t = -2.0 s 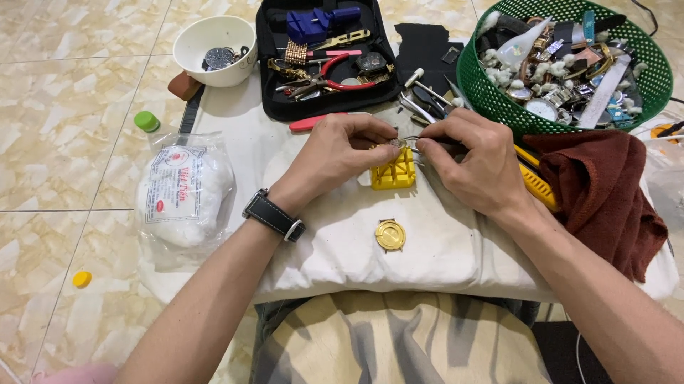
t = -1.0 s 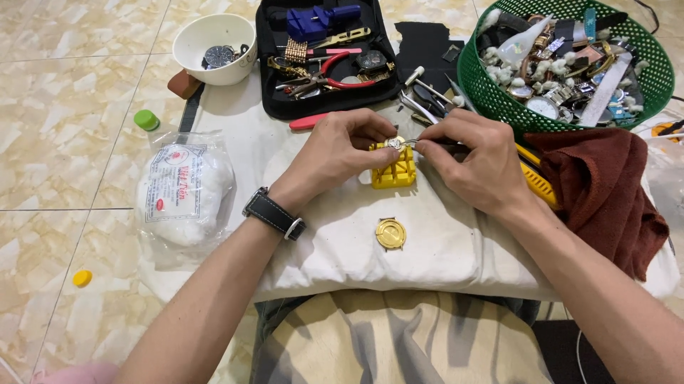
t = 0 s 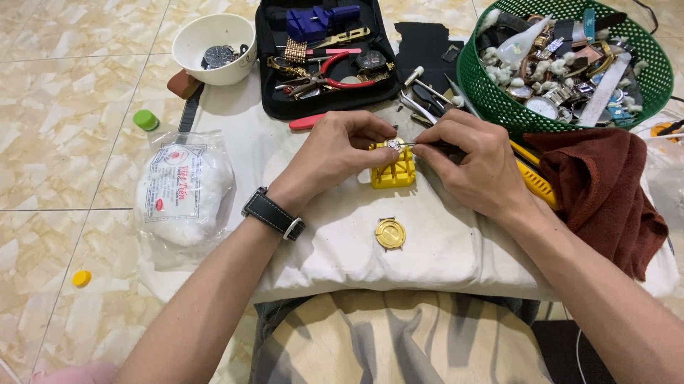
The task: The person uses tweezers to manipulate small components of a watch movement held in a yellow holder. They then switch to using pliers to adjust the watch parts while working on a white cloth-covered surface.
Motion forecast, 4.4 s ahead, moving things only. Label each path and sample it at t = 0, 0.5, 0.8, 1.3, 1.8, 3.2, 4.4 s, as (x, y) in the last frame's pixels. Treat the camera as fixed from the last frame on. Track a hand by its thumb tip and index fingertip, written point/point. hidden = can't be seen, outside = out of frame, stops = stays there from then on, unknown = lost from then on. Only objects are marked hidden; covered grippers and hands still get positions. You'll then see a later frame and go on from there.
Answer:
right hand: (421, 144)/(418, 140) (421, 147)/(416, 144) (423, 148)/(415, 145) (424, 150)/(416, 149) stops

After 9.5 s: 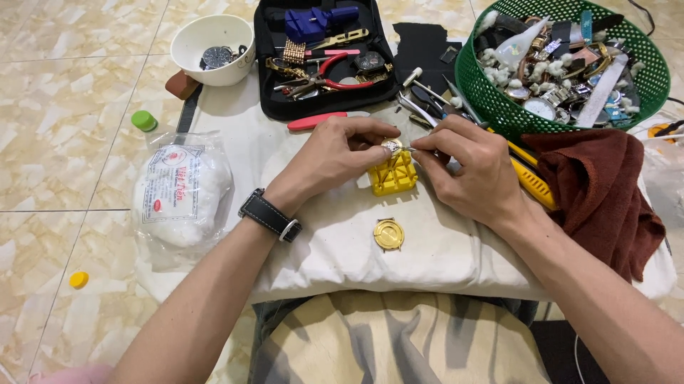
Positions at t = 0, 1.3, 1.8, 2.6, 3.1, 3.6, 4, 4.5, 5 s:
right hand: (421, 149)/(415, 146) (421, 147)/(416, 140) (421, 148)/(416, 138) (422, 143)/(421, 132) stops

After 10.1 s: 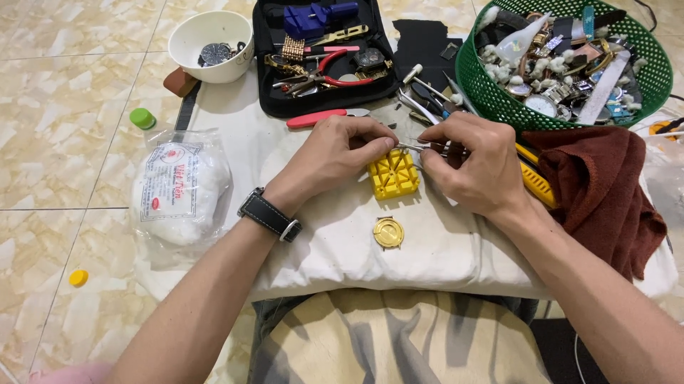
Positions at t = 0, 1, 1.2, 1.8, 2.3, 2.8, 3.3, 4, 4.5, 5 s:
left hand: (392, 145)/(395, 142) (394, 145)/(395, 141) (391, 142)/(393, 139) (388, 139)/(394, 135) (385, 131)/(391, 126) (381, 131)/(390, 125) (385, 131)/(391, 123) (382, 128)/(388, 122) stops

